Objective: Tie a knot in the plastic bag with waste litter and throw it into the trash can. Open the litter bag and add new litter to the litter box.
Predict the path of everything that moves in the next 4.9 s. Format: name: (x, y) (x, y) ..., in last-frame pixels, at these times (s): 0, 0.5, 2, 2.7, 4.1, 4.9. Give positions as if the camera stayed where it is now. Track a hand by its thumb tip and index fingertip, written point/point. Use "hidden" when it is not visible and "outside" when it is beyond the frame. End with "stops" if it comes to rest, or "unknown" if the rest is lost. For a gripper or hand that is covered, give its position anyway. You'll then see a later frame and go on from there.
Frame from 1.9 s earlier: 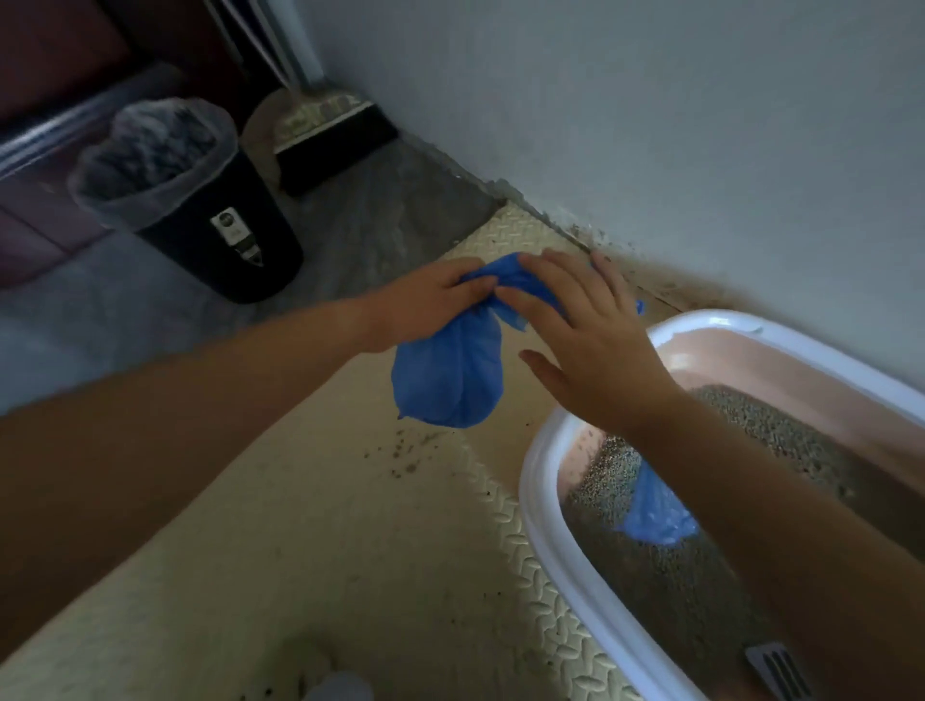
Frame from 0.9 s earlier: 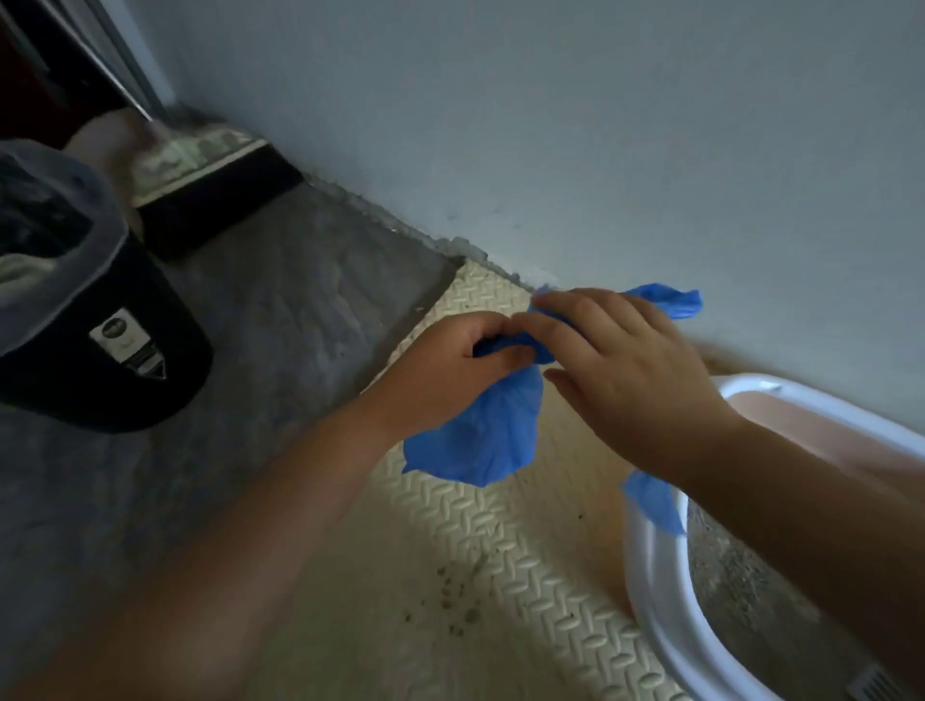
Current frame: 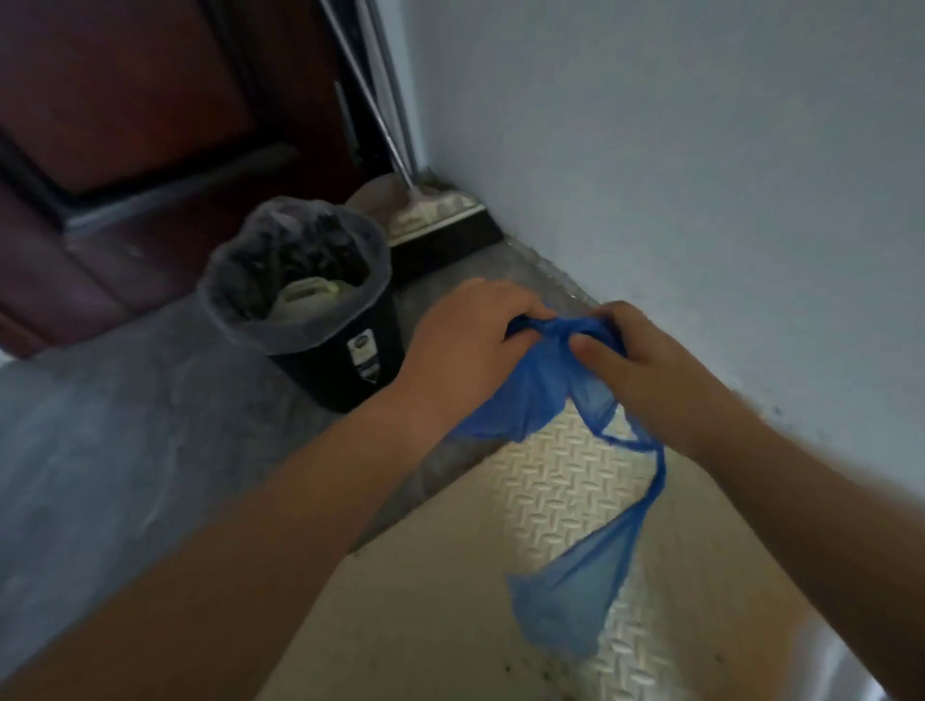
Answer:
blue plastic waste bag: (538, 387) (326, 262) (262, 283) (261, 255) hidden hidden
left hand: (534, 332)/(550, 320) (365, 225)/(362, 199) (254, 285)/(268, 281) (363, 307)/(359, 254) unknown
right hand: (573, 332)/(569, 336) (362, 302)/(401, 188) (298, 285)/(288, 273) (455, 345)/(443, 310) unknown

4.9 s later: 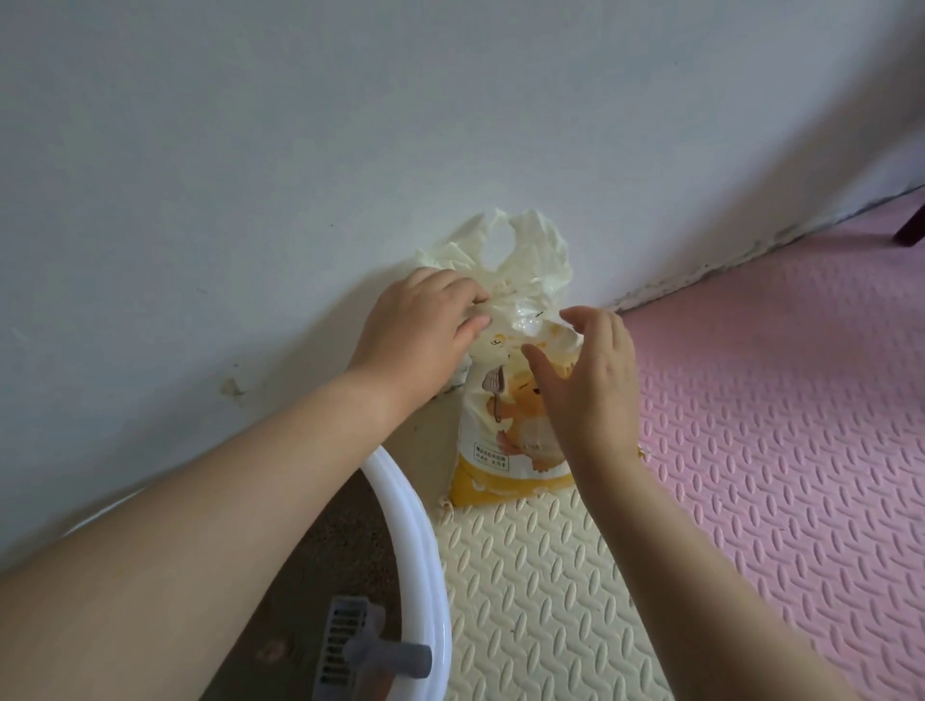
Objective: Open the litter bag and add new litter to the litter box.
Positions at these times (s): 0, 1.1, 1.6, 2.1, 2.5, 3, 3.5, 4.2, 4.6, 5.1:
pale yellow cat litter bag: (513, 369) (564, 408) (630, 536) (603, 538) (567, 522) (557, 533) (586, 560) (605, 592) (593, 603) (441, 571)
left hand: (485, 307)/(483, 291) (564, 348)/(542, 364) (641, 426)/(617, 443) (598, 496)/(591, 425) (513, 487)/(512, 444) (517, 489)/(490, 488) (587, 541)/(524, 546) (621, 564)/(581, 538) (464, 533)/(466, 484) (281, 460)/(340, 376)
right hand: (527, 346)/(561, 316) (616, 384)/(605, 380) (685, 453)/(680, 448) (635, 487)/(654, 442) (581, 562)/(673, 503) (600, 548)/(601, 530) (652, 546)/(642, 580) (720, 502)/(699, 557) (822, 486)/(803, 594) (571, 453)/(602, 541)

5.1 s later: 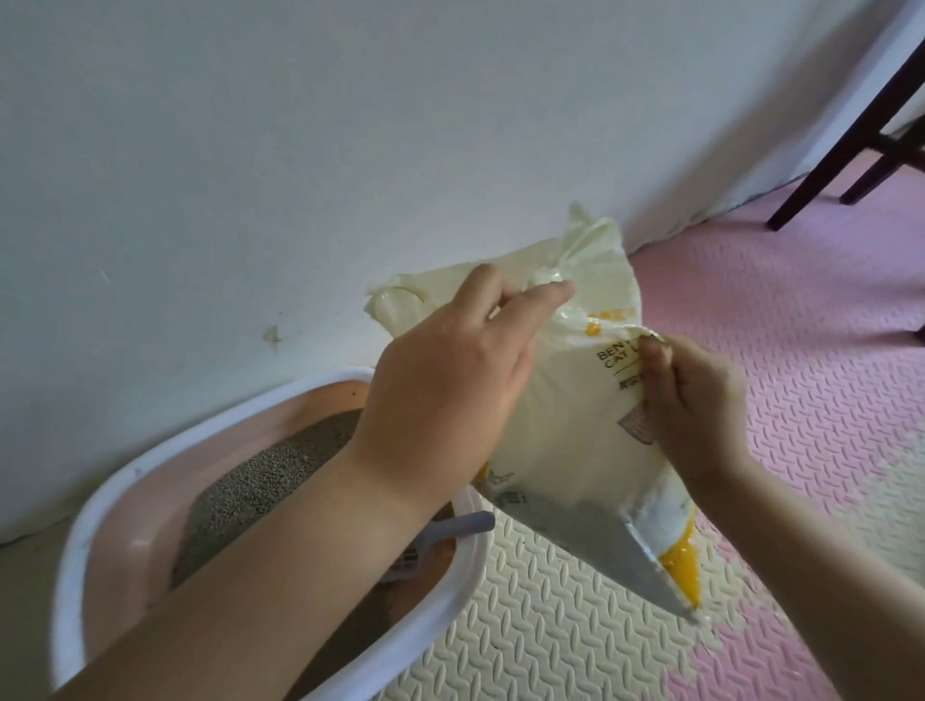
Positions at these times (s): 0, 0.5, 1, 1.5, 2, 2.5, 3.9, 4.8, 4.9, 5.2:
pale yellow cat litter bag: (571, 412) (538, 433) (548, 455) (560, 464) (546, 464) (534, 445) (561, 433) (484, 428) (475, 437) (472, 443)
left hand: (524, 332)/(562, 284) (527, 415)/(515, 360) (546, 440)/(556, 393) (558, 432)/(547, 417) (553, 455)/(537, 436) (539, 416)/(512, 416) (551, 357)/(528, 363) (416, 316)/(393, 323) (403, 335)/(380, 337) (404, 377)/(402, 359)
right hand: (650, 336)/(661, 385) (570, 377)/(586, 414) (573, 422)/(591, 451) (593, 552)/(640, 519) (543, 584)/(630, 522) (561, 555)/(623, 496) (639, 486)/(656, 453) (610, 377)/(599, 369) (594, 376)/(586, 377) (570, 368)/(568, 383)

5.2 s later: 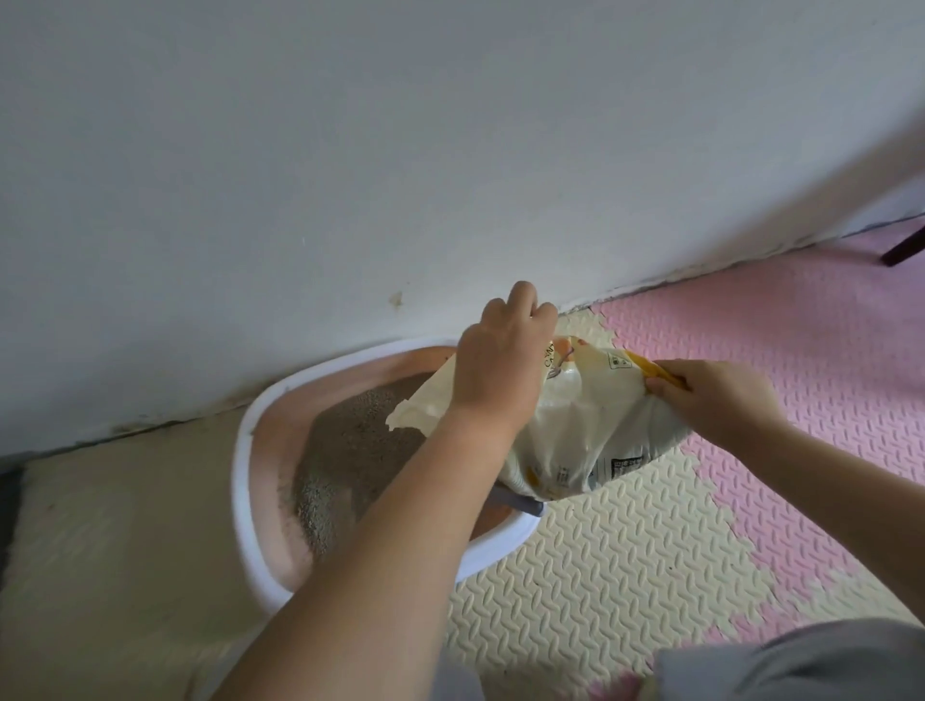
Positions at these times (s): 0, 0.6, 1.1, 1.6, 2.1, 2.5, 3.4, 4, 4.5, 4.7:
pale yellow cat litter bag: (561, 416) (548, 420) (546, 418) (544, 421) (545, 421) (539, 420) (531, 403) (518, 410) (530, 408) (536, 409)
left hand: (518, 357)/(524, 344) (504, 331)/(492, 333) (504, 322)/(488, 329) (492, 333)/(477, 340) (486, 342)/(469, 345) (478, 342)/(462, 346) (469, 369)/(465, 357) (461, 360)/(456, 357) (471, 376)/(464, 368) (474, 368)/(468, 362)
right hand: (650, 371)/(645, 383) (635, 368)/(651, 396) (638, 363)/(667, 391) (629, 352)/(665, 377) (642, 348)/(681, 385) (637, 343)/(674, 378) (611, 320)/(648, 350) (594, 329)/(626, 357) (606, 329)/(636, 359) (615, 332)/(646, 363)

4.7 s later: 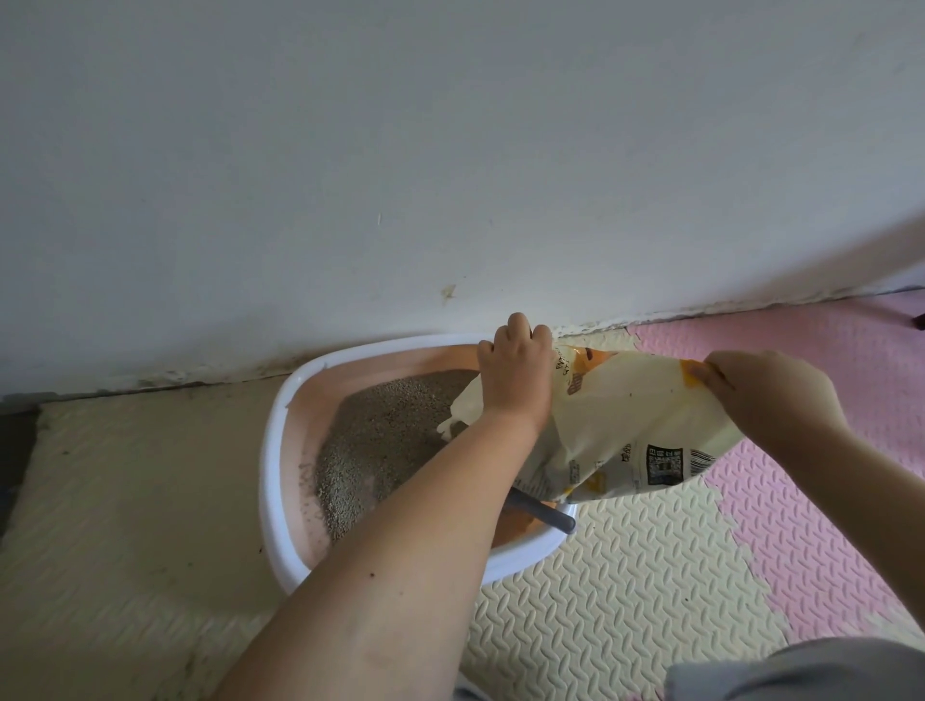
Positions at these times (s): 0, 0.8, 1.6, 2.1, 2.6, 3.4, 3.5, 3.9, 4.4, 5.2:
pale yellow cat litter bag: (598, 421) (610, 435) (611, 452) (627, 463) (614, 467) (613, 474) (611, 478) (597, 470) (587, 469) (600, 468)
left hand: (535, 370)/(533, 364) (561, 385)/(568, 366) (617, 350)/(597, 351) (614, 356)/(601, 352) (627, 373)/(597, 367) (582, 390)/(581, 377) (586, 392)/(591, 375) (523, 382)/(520, 365) (466, 418)/(469, 402) (480, 411)/(479, 408)
right hand: (697, 355)/(722, 391) (719, 413)/(730, 445) (700, 422)/(706, 442) (614, 412)/(625, 348) (611, 387)/(612, 381) (587, 407)/(596, 362) (583, 402)/(592, 360) (608, 401)/(604, 394) (620, 409)/(611, 399) (629, 408)/(626, 401)

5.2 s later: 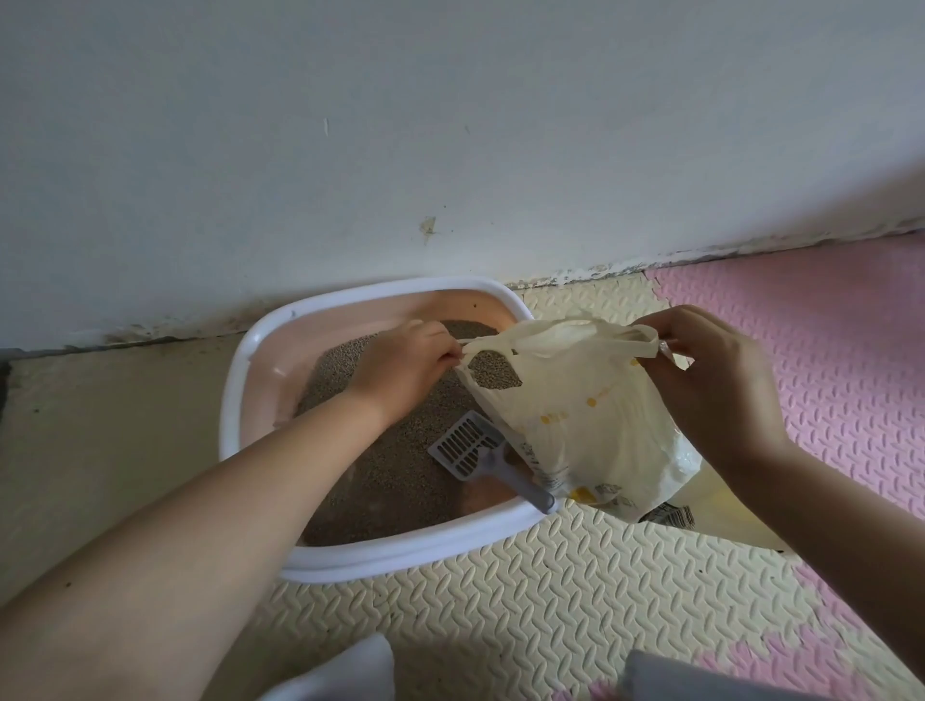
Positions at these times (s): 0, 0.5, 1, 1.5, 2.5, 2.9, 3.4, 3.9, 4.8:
pale yellow cat litter bag: (596, 422) (639, 396) (698, 380) (748, 363) (760, 404) (788, 394) (799, 251) (724, 250) (725, 285)
left hand: (457, 357)/(457, 354) (489, 305)/(490, 301) (537, 257)/(537, 261) (641, 209)/(637, 216) (696, 344)/(668, 322) (746, 325)/(678, 337) (761, 197)/(698, 230) (689, 214)/(659, 230) (705, 281)/(657, 297)
right hand: (632, 347)/(628, 338) (710, 308)/(711, 289) (787, 283)/(791, 267) (886, 286)/(890, 277) (907, 345)/(903, 323) outside/(911, 366) outside/(910, 192) (811, 182)/(795, 191) (718, 286)/(744, 272)

